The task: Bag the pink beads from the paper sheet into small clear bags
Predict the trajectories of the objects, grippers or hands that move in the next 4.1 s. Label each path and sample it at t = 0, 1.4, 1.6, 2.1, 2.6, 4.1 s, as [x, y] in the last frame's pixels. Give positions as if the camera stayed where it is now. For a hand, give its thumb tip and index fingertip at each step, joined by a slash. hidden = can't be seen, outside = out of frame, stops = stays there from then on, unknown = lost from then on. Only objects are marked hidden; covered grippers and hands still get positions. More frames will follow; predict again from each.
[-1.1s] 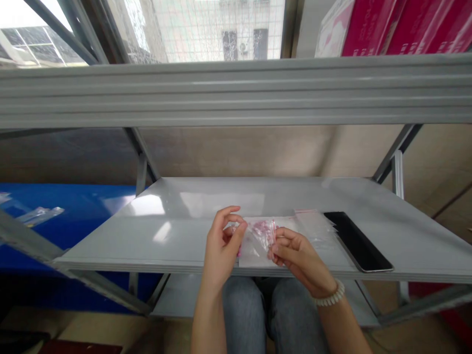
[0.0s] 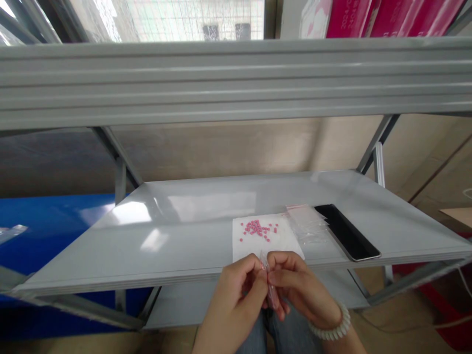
small clear zip bag with pink beads: [269, 283] [265, 276] [263, 285] [251, 278] [224, 225] [235, 228]
left hand: [274, 270]/[269, 292] [276, 291]/[271, 252] [276, 296]/[273, 254] [255, 277]/[260, 252] [236, 231]/[240, 216] [240, 239]/[242, 222]
right hand: [262, 273]/[270, 285] [274, 262]/[286, 283] [277, 282]/[268, 276] [270, 278]/[264, 252] [255, 263]/[244, 255] [253, 266]/[242, 262]

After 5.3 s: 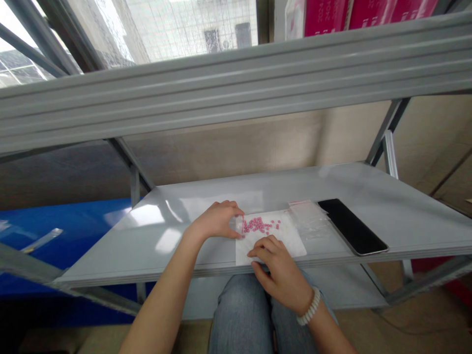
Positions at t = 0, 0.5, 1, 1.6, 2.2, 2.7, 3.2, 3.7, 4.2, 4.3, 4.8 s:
small clear zip bag with pink beads: [237, 224] [276, 256] [277, 271] [269, 275] [274, 272] [276, 291] [269, 276] [228, 226] [234, 222] [234, 223] [252, 240]
left hand: [241, 236]/[243, 219] [291, 278]/[268, 227] [270, 256]/[267, 269] [266, 254]/[267, 264] [282, 278]/[278, 248] [285, 294]/[278, 264] [280, 283]/[271, 256] [240, 234]/[241, 216] [239, 234]/[242, 219] [240, 235]/[242, 219] [258, 244]/[255, 220]
right hand: [255, 261]/[246, 260] [273, 248]/[273, 254] [273, 262]/[273, 266] [271, 260]/[273, 269] [275, 263]/[273, 269] [282, 274]/[278, 289] [285, 271]/[278, 268] [273, 252]/[267, 258] [268, 253]/[263, 259] [267, 254]/[261, 256] [264, 256]/[266, 235]

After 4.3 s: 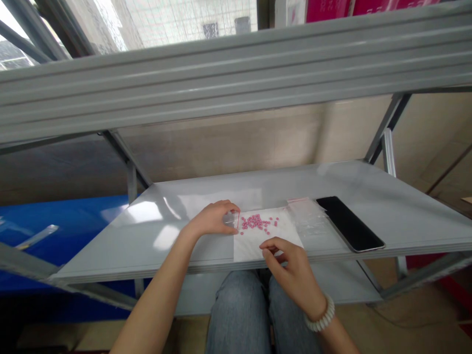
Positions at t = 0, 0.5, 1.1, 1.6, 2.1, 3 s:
small clear zip bag with pink beads: [232, 219] [249, 236] [272, 268] stops
left hand: [237, 232]/[240, 216] [256, 241]/[252, 216] [262, 253]/[264, 258] [269, 257]/[274, 267] [267, 258]/[271, 267] [261, 253]/[264, 259]
right hand: [264, 250]/[259, 253] [261, 252]/[263, 231] [268, 262]/[268, 270] [273, 262]/[273, 269] [276, 262]/[278, 269] [288, 255]/[289, 260]

